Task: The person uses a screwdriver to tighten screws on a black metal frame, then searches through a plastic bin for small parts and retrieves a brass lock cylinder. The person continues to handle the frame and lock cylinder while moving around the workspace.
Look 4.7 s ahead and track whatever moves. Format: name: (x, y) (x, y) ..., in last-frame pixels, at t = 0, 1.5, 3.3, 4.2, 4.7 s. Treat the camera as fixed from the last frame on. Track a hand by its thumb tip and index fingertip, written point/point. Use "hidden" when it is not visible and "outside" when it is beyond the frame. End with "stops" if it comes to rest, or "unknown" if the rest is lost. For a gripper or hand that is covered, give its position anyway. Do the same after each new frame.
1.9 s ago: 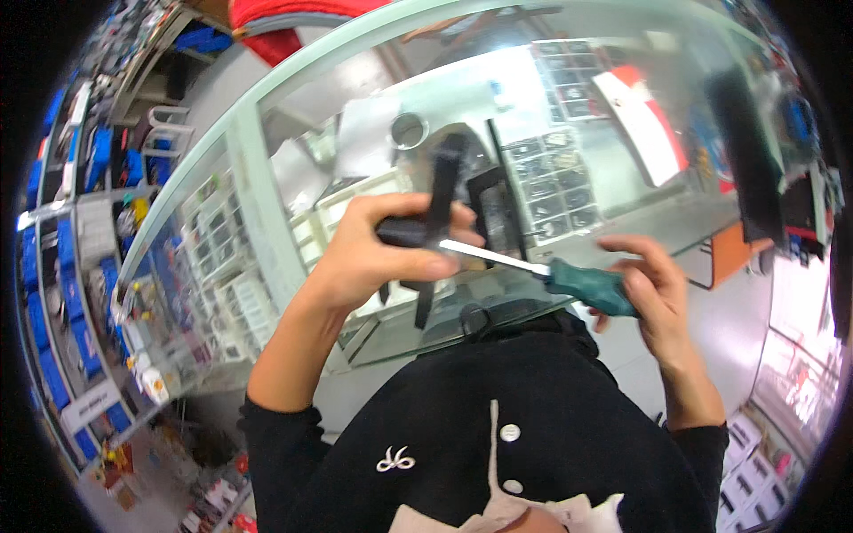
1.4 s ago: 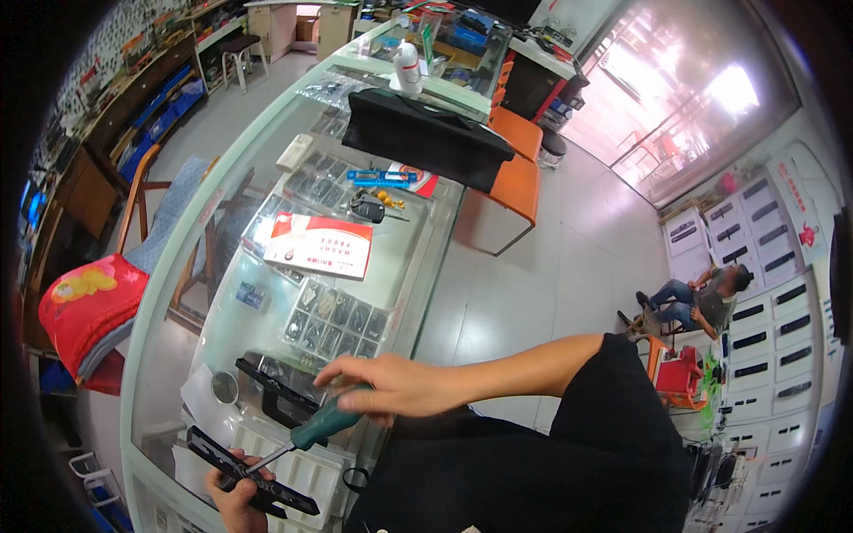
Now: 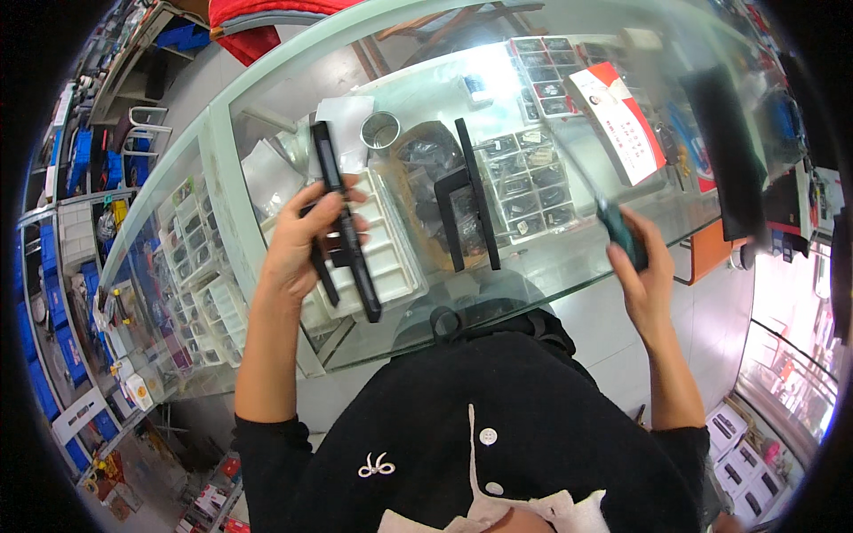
black door handle plate (first): (345, 224) (290, 438) (221, 489) (244, 517) outside
black door handle plate (second): (473, 195) (281, 411) (215, 484) (240, 504) outside
left hand: (342, 190)/(352, 180) (259, 443)/(271, 421) (222, 496)/(223, 489) (241, 520)/(243, 514) outside
right hand: (609, 243)/(618, 207) (281, 430)/(282, 409) (208, 482)/(212, 481) (237, 506)/(243, 504) outside

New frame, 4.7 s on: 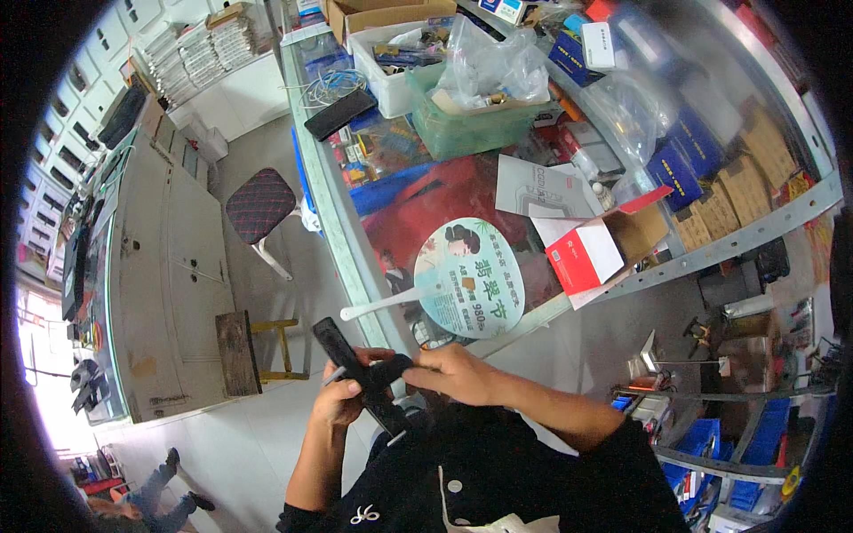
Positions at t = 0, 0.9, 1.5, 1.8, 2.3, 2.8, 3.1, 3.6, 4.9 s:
black door handle plate (first): (357, 377) (385, 254) (358, 251) (364, 249) (363, 260) (361, 256) (365, 256) (354, 266) (363, 260)
black door handle plate (second): (384, 386) (405, 252) (377, 249) (381, 246) (379, 255) (379, 253) (383, 253) (372, 263) (379, 255)
small clear plastic bag: (488, 63) (488, 63) (509, 35) (509, 16) (467, 53) (437, 23) (425, 23) stops
large clear bag of lock cylinders: (507, 91) (507, 91) (507, 91) (507, 91) (507, 91) (507, 91) (485, 81) (487, 45) (488, 49)
left hand: (357, 383)/(367, 354) (385, 261)/(400, 241) (340, 253)/(363, 236) (351, 252)/(371, 236) (351, 262)/(370, 249) (350, 254)/(368, 246) (355, 254)/(373, 250) (342, 268)/(356, 252) (354, 260)/(372, 249)
right hand: (405, 377)/(417, 380) (481, 79)/(471, 44) (524, 15)/(519, 9) outside (493, 55)/(488, 39) (481, 14)/(481, 2) (521, 78)/(501, 61) (518, 10)/(512, 4) (466, 120)/(447, 107)

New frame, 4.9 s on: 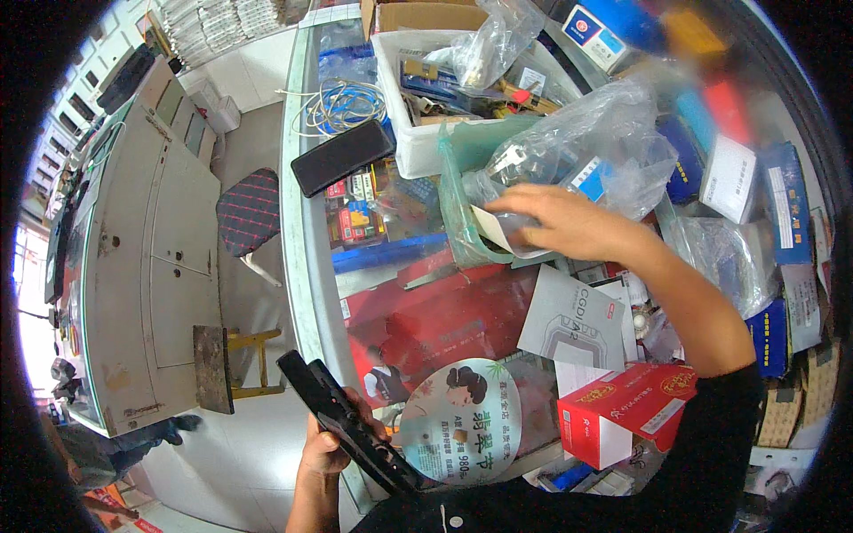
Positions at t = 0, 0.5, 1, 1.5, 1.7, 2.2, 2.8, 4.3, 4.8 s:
black door handle plate (first): (341, 424) (339, 423) (324, 428) (323, 431) (327, 432) (354, 423) (351, 434) stops
black door handle plate (second): (361, 420) (359, 419) (343, 423) (345, 428) (350, 429) (377, 420) (373, 431) stops
large clear bag of lock cylinders: (586, 147) (586, 147) (586, 147) (586, 147) (586, 147) (586, 147) (586, 147) (586, 147) (570, 152)
clear bag with blue keys and brass parts: (500, 200) (509, 205) (514, 167) (520, 151) (510, 148) (544, 50) stops
left hand: (329, 440)/(354, 395) (327, 439)/(349, 393) (309, 441)/(335, 399) (305, 444)/(328, 397) (308, 446)/(334, 399) (343, 442)/(368, 399) (338, 453)/(360, 400) (344, 453)/(366, 405) (347, 454)/(367, 404)
right hand: (517, 240)/(494, 206) (531, 199)/(533, 189) (547, 119)/(544, 111) (594, 87)/(580, 79) (559, 67)/(555, 62) (509, 250)/(513, 229) (554, 260)/(543, 250) (540, 267)/(538, 246) (570, 197)/(568, 135)

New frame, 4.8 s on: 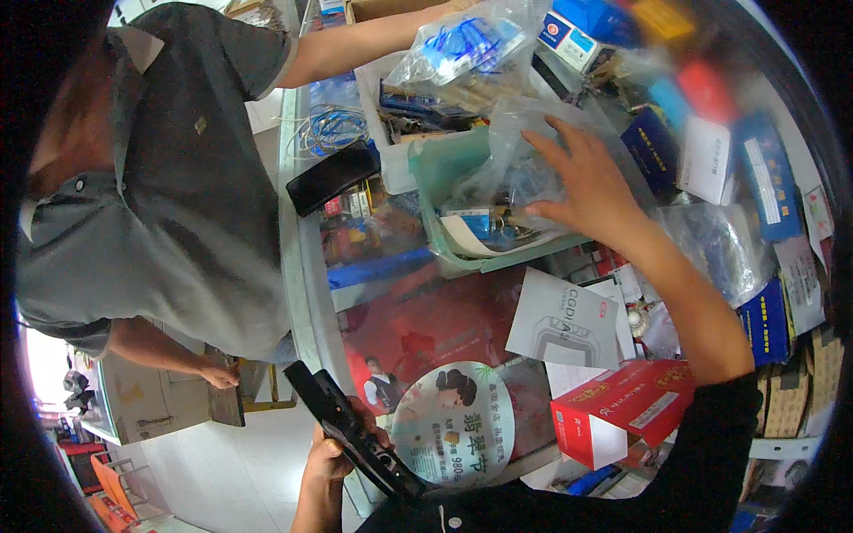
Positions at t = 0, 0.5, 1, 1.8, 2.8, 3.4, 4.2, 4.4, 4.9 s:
large clear bag of lock cylinders: (533, 153) (528, 198) (528, 198) (528, 198) (528, 198) (530, 187) (510, 157) stops
clear bag with blue keys and brass parts: (469, 53) (469, 53) (485, 126) (412, 80) (377, 104) stops
lock cylinder in blue packaging: (473, 223) (473, 223) (473, 223) (473, 223) (473, 223) (473, 223) (467, 226) (465, 227) (566, 21)
right hand: (541, 198)/(531, 137) (550, 236)/(550, 220) (474, 124)/(486, 98) (390, 66)/(398, 59) (450, 113)/(464, 100) (559, 195)/(545, 155) (485, 222)/(469, 197) (481, 240)/(469, 211) (570, 21)/(572, 14)

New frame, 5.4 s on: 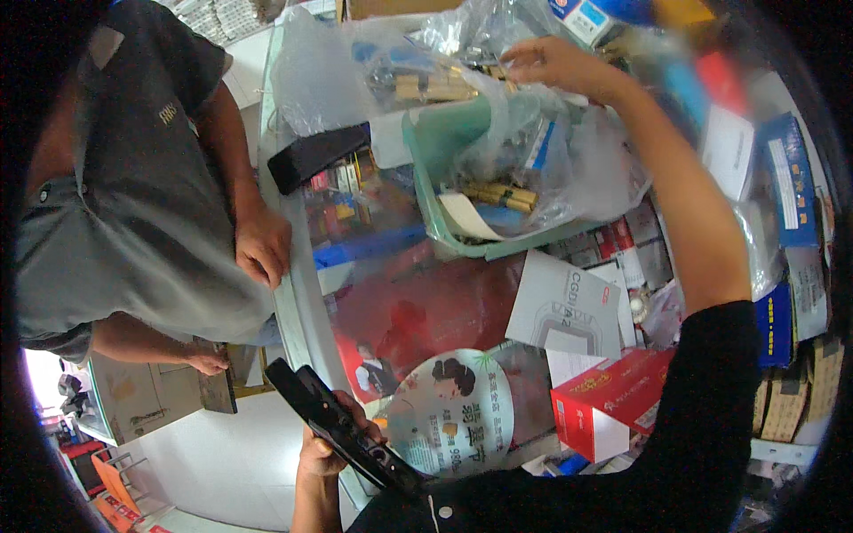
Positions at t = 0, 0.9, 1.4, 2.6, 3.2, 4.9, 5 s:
black door handle plate (second): (356, 424) (357, 428) (349, 425) (361, 420) (339, 426) (351, 417) (357, 421)
clear bag with blue keys and brass parts: (363, 73) (363, 73) (363, 73) (363, 73) (336, 80) (388, 56) (389, 54)
brass lock cylinder: (501, 196) (492, 193) (516, 99) (507, 78) stops
right hand: (516, 78)/(503, 53) (530, 217)/(523, 181) (582, 124)/(558, 83) (559, 117)/(541, 80) (356, 77)/(362, 33) (399, 43)/(396, 12) (417, 81)/(405, 45)

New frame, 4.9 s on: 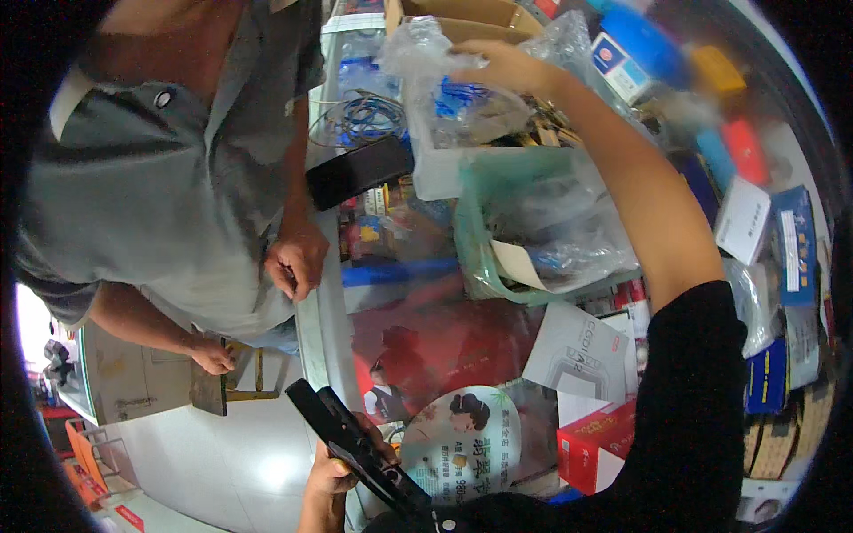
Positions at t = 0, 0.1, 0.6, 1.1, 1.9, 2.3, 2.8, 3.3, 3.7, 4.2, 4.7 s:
black door handle plate (first): (349, 446) (355, 449) (362, 471) (364, 470) (372, 471) (380, 471) (369, 491) (353, 509) (359, 494) (360, 494) (350, 503)
black door handle plate (second): (371, 442) (377, 446) (383, 466) (387, 465) (395, 465) (401, 466) (391, 486) (377, 503) (382, 489) (382, 490) (372, 498)
clear bag with blue keys and brass parts: (450, 91) (461, 92) (500, 80) (500, 80) (500, 80) (500, 80) (500, 80) (500, 80) hidden hidden hidden
crumpled clear bag of lock parts: (573, 243) (573, 243) (556, 219) (643, 139) (578, 121) (577, 146) stops
printed white paper sheet: (516, 265) (516, 265) (516, 265) (516, 265) (516, 265) (539, 190) (610, 97) (632, 127) (664, 328) (580, 357) (578, 371)
left hand: (344, 470)/(364, 421) (350, 474)/(371, 424) (356, 498)/(374, 442) (363, 495)/(380, 442) (371, 496)/(387, 441) (372, 496)/(391, 439) (363, 518)/(384, 459) (345, 528)/(363, 473) (345, 498)/(368, 454) (351, 517)/(377, 457) (340, 527)/(361, 467)
right hand: (456, 77)/(455, 44) (472, 120)/(462, 80) (610, 220)/(598, 194) (708, 79)/(709, 76) (553, 88)/(548, 32) (563, 152)/(567, 120) (615, 126)/(634, 93) (705, 118)/(709, 110) (777, 348)/(783, 319) (659, 361)/(675, 322) (577, 293)/(573, 282)

